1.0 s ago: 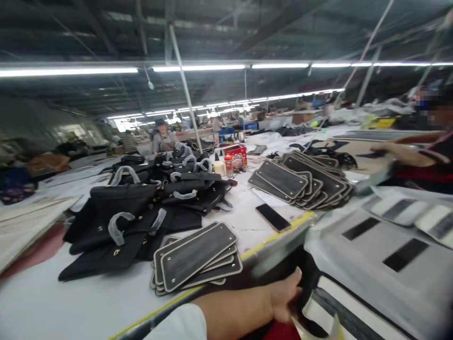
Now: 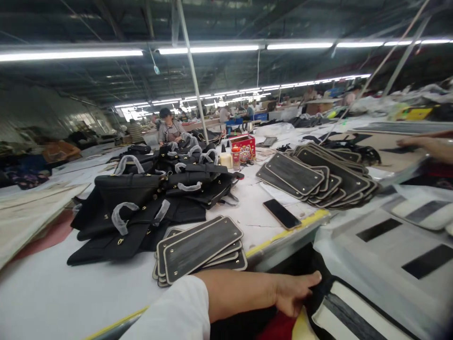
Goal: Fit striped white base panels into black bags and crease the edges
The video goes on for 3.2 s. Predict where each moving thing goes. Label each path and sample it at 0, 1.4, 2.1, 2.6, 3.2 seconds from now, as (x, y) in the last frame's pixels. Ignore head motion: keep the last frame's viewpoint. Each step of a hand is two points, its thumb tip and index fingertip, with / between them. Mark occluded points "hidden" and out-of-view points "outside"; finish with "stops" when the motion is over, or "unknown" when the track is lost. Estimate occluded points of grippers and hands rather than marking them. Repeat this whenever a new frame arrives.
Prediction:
yellow plastic creasing tool: (303, 330) outside outside outside outside
black bag with striped white base: (357, 319) outside outside outside outside
left hand: (313, 269)/(336, 310) (302, 277)/(338, 311) (306, 283)/(337, 315) (310, 282)/(338, 314) (318, 285)/(343, 317)
right hand: (264, 268)/(264, 268) (291, 312)/(269, 316) (308, 338)/(291, 336) (317, 339)/(296, 333) outside/(308, 336)

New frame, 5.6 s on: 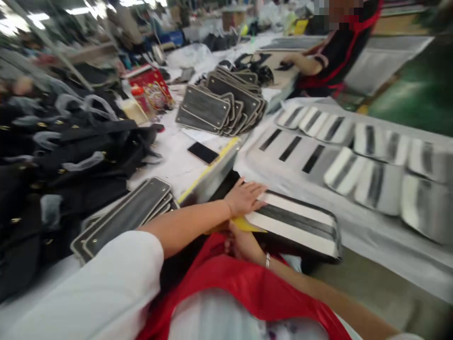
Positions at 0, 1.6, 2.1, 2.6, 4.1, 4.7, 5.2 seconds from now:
yellow plastic creasing tool: (239, 224) (237, 238) (201, 196) (184, 177) stops
black bag with striped white base: (292, 222) (282, 225) (266, 224) (263, 225) (277, 225) (279, 223) (294, 231)
left hand: (270, 204)/(274, 191) (238, 215)/(238, 209) unknown
right hand: (231, 225)/(225, 231) (233, 244)/(235, 255) (272, 198)/(271, 201) (349, 235)/(331, 236) (269, 220)/(271, 202) (298, 228)/(304, 214) (356, 233)/(343, 220)

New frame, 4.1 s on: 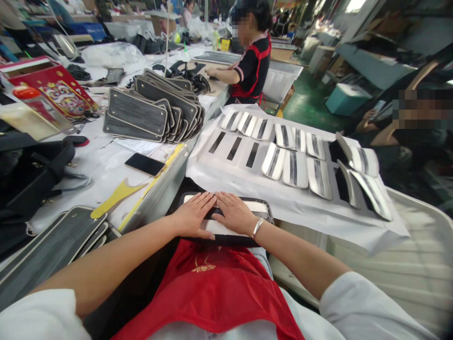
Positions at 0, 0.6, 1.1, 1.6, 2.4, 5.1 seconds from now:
black bag with striped white base: (225, 216) (227, 214) (236, 218) (212, 214) (175, 207) hidden
black base panel with metal studs: (46, 257) (46, 257) (46, 257) (8, 275) outside (221, 216)
left hand: (213, 238)/(215, 199) (219, 220)/(216, 198) (200, 218)/(196, 200) (78, 247)/(73, 233) (12, 258)/(32, 246) unknown
right hand: (213, 215)/(214, 198) (237, 215)/(241, 201) (274, 206)/(267, 197) unknown

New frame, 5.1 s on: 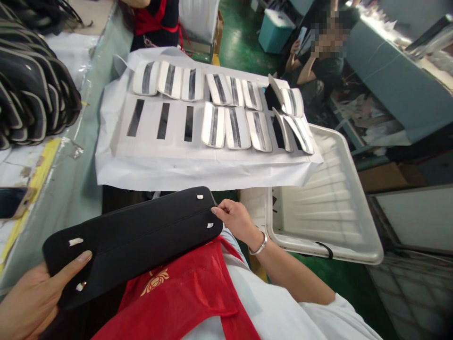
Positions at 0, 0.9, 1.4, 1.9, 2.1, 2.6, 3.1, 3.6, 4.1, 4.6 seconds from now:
black base panel with metal studs: (134, 244) (150, 232) (149, 231) (149, 233) (149, 232) (147, 233) (144, 235) (143, 234) (142, 233) (143, 230)
right hand: (214, 208)/(220, 217) (206, 209)/(217, 217) (207, 208)/(219, 216) (204, 208)/(218, 216) (204, 208)/(218, 217) (202, 210)/(215, 218) (199, 211)/(214, 218) (197, 211)/(214, 219) (194, 211)/(211, 218) (197, 207)/(212, 215)

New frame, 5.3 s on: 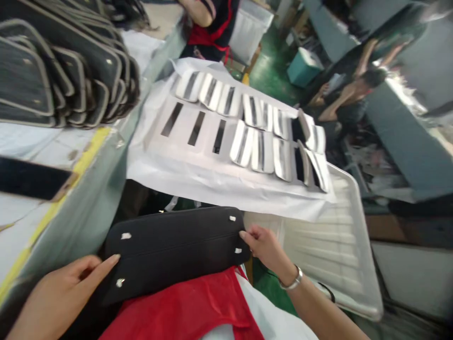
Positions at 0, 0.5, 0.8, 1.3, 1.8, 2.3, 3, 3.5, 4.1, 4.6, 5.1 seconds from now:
black base panel with metal studs: (177, 251) (201, 249) (202, 248) (207, 247) (201, 251) (197, 253) (207, 250) (204, 244) (191, 249) (161, 252) (151, 251)
right hand: (244, 234)/(251, 245) (251, 235)/(256, 245) (252, 236)/(256, 246) (253, 235)/(258, 245) (267, 249)/(262, 263) (260, 257)/(258, 272) (256, 258)/(261, 271) (256, 247)/(264, 265) (230, 217)/(231, 209) (111, 226)/(120, 226) (116, 222)/(121, 224)

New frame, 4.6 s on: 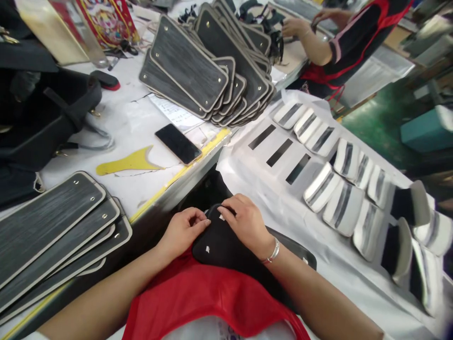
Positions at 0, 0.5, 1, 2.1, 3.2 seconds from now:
black base panel with metal studs: (251, 253) (243, 247) (236, 253) (249, 250) (254, 260)
left hand: (209, 221)/(204, 225) (209, 218)/(205, 223) (192, 243)/(184, 260) (209, 226)/(209, 214) (259, 250)/(252, 224)
right hand: (221, 207)/(222, 210) (220, 205)/(222, 209) (217, 208)/(216, 204) (218, 213)/(221, 197) (293, 266)/(313, 252)

